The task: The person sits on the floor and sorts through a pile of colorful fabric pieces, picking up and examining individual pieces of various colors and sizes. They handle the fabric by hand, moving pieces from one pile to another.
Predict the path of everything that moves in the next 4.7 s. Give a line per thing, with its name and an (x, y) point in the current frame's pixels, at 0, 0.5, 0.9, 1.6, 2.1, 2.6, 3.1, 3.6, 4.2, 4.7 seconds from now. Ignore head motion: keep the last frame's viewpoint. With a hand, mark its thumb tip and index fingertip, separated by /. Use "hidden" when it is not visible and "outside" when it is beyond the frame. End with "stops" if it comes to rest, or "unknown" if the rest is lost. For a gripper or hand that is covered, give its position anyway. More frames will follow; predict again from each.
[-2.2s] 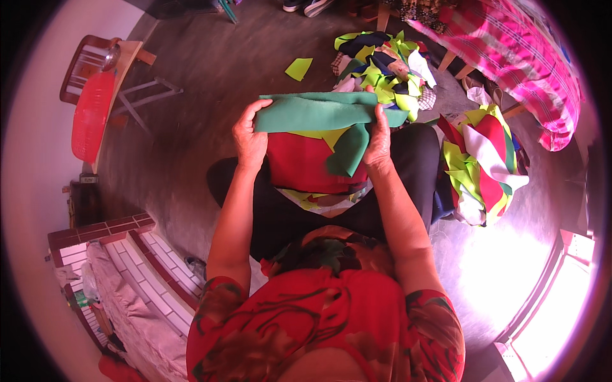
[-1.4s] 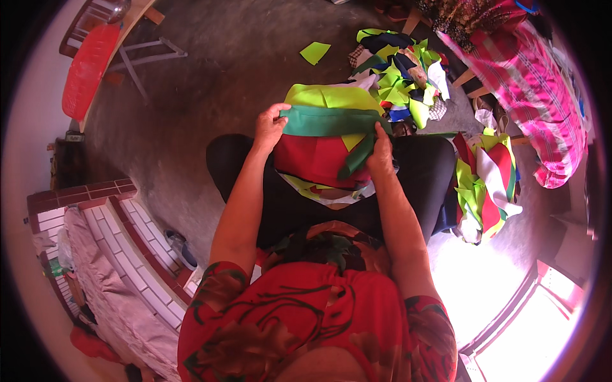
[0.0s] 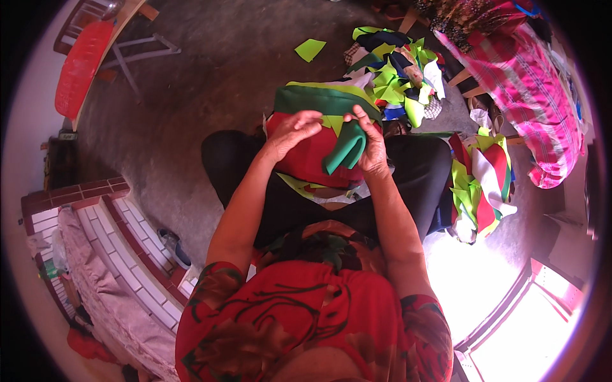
tapered green fabric piece: (345, 148) (321, 137) (304, 143) (299, 141) (298, 140) (299, 139) (310, 139) stops
left hand: (317, 127)/(320, 116) (317, 131)/(319, 119) (295, 131)/(294, 121) (278, 128)/(274, 117) (275, 126)/(264, 107) (273, 126)/(275, 114) (294, 130)/(293, 109) (299, 133)/(298, 113) stops
right hand: (364, 120)/(357, 108) (340, 132)/(340, 112) (329, 147)/(328, 125) (339, 140)/(342, 121) (337, 140)/(336, 126) (339, 140)/(336, 130) (334, 138)/(334, 131) (408, 149)/(412, 134) (489, 174)/(503, 164) (486, 177)/(497, 168)

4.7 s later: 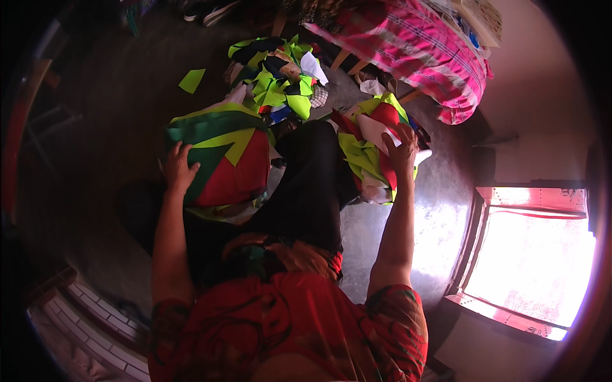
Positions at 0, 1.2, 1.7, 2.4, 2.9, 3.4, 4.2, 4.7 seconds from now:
white fabric piece: (381, 135) (433, 128) (291, 78) (216, 162) (198, 158) (221, 153) (220, 153) (215, 150)
left hand: (196, 165)/(190, 145) (196, 162)/(190, 144) (192, 155)/(184, 140) (222, 168)/(226, 152) (159, 160)/(164, 145) (182, 173)/(180, 160) (181, 175)/(176, 171) (172, 165)/(166, 156)
right hand: (385, 136)/(393, 123) (462, 122)/(463, 120) (347, 68)/(350, 59) (232, 167)/(228, 155) (246, 155)/(249, 148) (263, 123)/(268, 110) (272, 119)/(274, 113) (247, 161)/(243, 143)

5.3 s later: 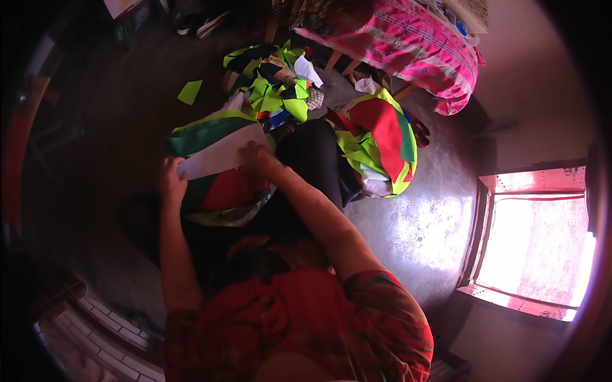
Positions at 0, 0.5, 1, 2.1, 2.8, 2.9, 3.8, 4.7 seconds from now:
rounded red fabric piece: (382, 130) (382, 130) (369, 114) (199, 188) (204, 190) (203, 191) (219, 191) (204, 194)
dark green triangular fabric piece: (405, 139) (405, 139) (405, 139) (405, 139) (405, 139) (405, 139) (405, 139) (396, 131)
left hand: (184, 174)/(181, 162) (193, 180)/(190, 169) (195, 179)/(191, 170) (176, 160)/(194, 171) (176, 194)/(174, 191) (174, 195)/(172, 193) (210, 184)/(204, 176) (210, 186)/(203, 179)
right hand: (241, 170)/(240, 151) (343, 114)/(350, 94) (359, 124)/(366, 112) (218, 180)/(213, 157) (267, 140)/(263, 135) (267, 140)/(263, 134) (258, 150)/(254, 142) (381, 146)/(390, 134)

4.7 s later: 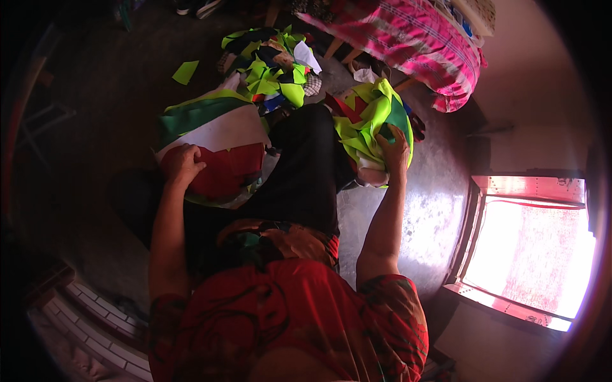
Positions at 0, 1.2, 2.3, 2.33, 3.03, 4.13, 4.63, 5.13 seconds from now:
dark green triangular fabric piece: (396, 122) (311, 107) (237, 153) (237, 154) (235, 159) stops
neon yellow fabric piece: (384, 108) (384, 108) (384, 108) (384, 108) (384, 108) (403, 88) (342, 81) (234, 144)
left hand: (202, 166)/(195, 158) (207, 163)/(202, 155) (206, 160)/(202, 148) (206, 159)/(202, 147) (220, 168)/(218, 159) (222, 171)/(218, 160) (225, 160)/(219, 152) (219, 143)/(226, 147)
right hand: (379, 136)/(389, 126) (346, 95)/(332, 89) (244, 164)/(237, 158) (243, 164)/(237, 157) (257, 150)/(251, 138) (417, 88)/(417, 85) (362, 78)/(353, 72) (241, 143)/(236, 136)

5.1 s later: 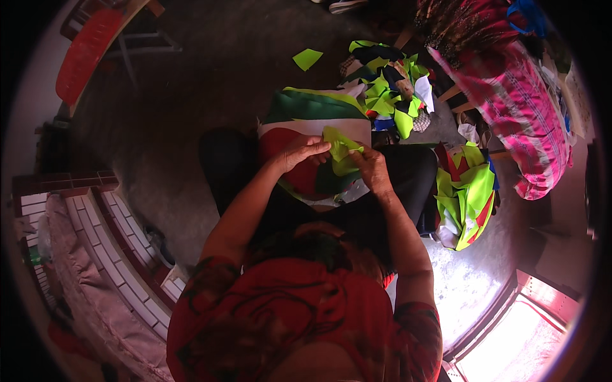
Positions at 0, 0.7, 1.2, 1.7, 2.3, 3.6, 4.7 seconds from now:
neon yellow fabric piece: (342, 151) (310, 101) (278, 98) (273, 95) (279, 124) (280, 130) (279, 121)
left hand: (329, 144)/(332, 149) (287, 99)/(302, 84) (259, 86)/(259, 78) (255, 106)/(248, 100) (273, 142)/(265, 138) (280, 157)/(267, 141) (301, 122)/(289, 101)
right hand: (349, 153)/(346, 145) (366, 149)/(381, 125) (359, 150)/(363, 134) (359, 149)/(359, 136) (353, 155)/(349, 144) (345, 163)/(342, 152) (335, 164)/(336, 151)

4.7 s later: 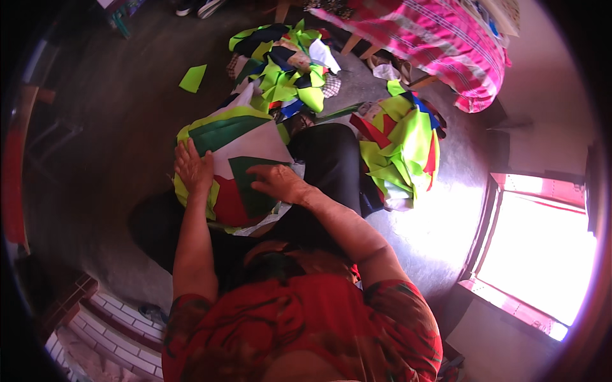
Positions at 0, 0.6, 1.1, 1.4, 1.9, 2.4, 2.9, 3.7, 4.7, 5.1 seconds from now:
neon yellow notched fabric piece: (413, 141) (413, 141) (413, 141) (417, 130) (450, 134) (336, 132) (276, 174) (218, 147) (218, 152) (223, 153)
right hand: (255, 186)/(251, 172) (398, 133)/(406, 108) (392, 148)/(394, 125) (403, 134)/(405, 128) (478, 140)/(468, 125) (373, 111)/(349, 103) (284, 155)/(274, 157) (295, 144)/(281, 144) stops

